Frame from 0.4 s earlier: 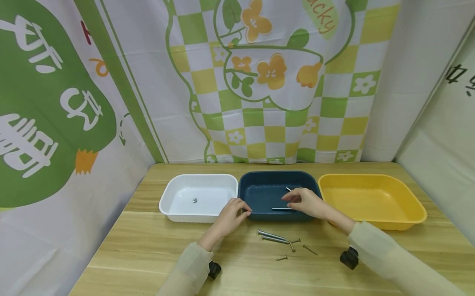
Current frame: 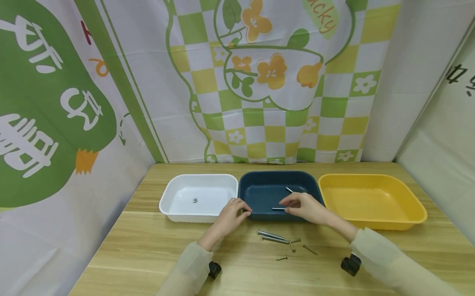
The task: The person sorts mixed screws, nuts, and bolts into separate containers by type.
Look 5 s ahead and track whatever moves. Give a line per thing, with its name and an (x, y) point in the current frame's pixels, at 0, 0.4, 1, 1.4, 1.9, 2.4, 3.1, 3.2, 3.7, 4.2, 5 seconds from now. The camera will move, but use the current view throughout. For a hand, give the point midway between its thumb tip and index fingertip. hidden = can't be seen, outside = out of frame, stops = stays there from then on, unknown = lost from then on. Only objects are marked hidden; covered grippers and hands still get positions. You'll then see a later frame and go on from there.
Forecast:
right hand: (285, 206) (283, 212) (282, 224) (281, 231) (277, 236) stops

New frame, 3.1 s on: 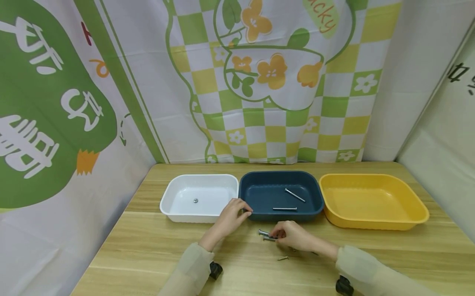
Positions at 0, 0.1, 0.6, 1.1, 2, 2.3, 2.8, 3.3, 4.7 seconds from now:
slim silver bolt: (272, 239) (272, 239) (273, 240) (273, 240) (272, 237) (272, 235) (273, 231) (276, 226) (284, 201)
right hand: (276, 238) (276, 238) (277, 238) (276, 238) (274, 236) (275, 234) (277, 231) (279, 226) (287, 200)

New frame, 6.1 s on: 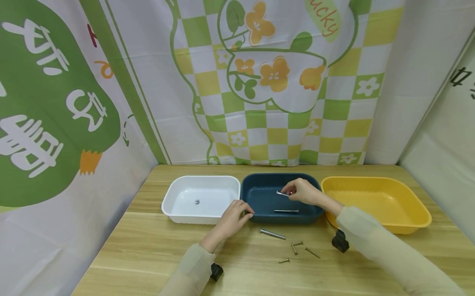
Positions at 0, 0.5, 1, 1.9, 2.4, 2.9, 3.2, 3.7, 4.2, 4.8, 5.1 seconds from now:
right hand: (288, 194) (288, 193) (287, 196) (281, 210) (276, 220) (275, 228) (274, 233) (274, 232) (273, 234) (272, 237) (271, 238)

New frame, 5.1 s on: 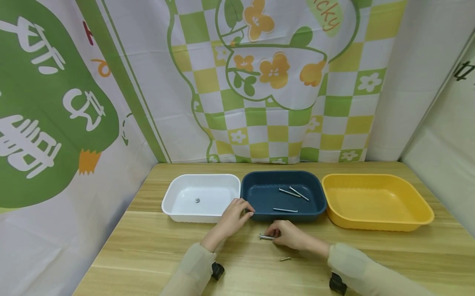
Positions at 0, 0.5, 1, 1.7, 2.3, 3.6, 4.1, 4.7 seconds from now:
thick silver bolt: (269, 238) (270, 239) (271, 236) (274, 231) (276, 228) (279, 212) (280, 205) (281, 201)
right hand: (272, 237) (272, 236) (274, 234) (277, 230) (279, 227) (282, 211) (284, 205) (286, 199)

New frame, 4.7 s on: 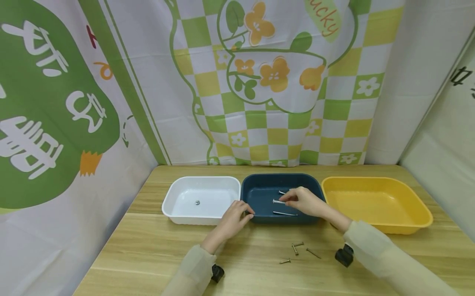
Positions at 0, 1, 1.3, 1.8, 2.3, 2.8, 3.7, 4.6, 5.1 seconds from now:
thick silver bolt: (281, 202) (283, 201) (284, 203) (292, 198) stops
left hand: (257, 214) (257, 214) (257, 214) (257, 214) (258, 212) (268, 216) (288, 236) (294, 252) (291, 257)
right hand: (286, 201) (286, 199) (287, 200) (287, 199) (293, 202) (309, 205) (339, 209) (360, 216) (368, 219)

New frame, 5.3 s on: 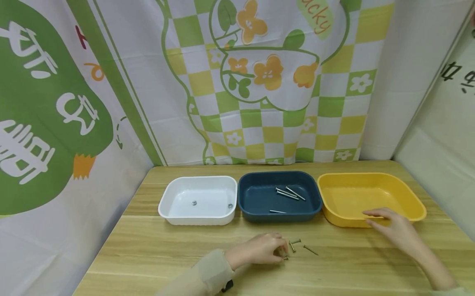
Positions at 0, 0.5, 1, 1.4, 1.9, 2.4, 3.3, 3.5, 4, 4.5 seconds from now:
small brass screw: (285, 260) (285, 259) (285, 259) (285, 260) (286, 258) (293, 251) hidden hidden hidden hidden
left hand: (287, 256) (287, 256) (287, 257) (286, 259) (288, 255) (293, 251) (308, 238) (311, 235) (319, 229) (327, 223)

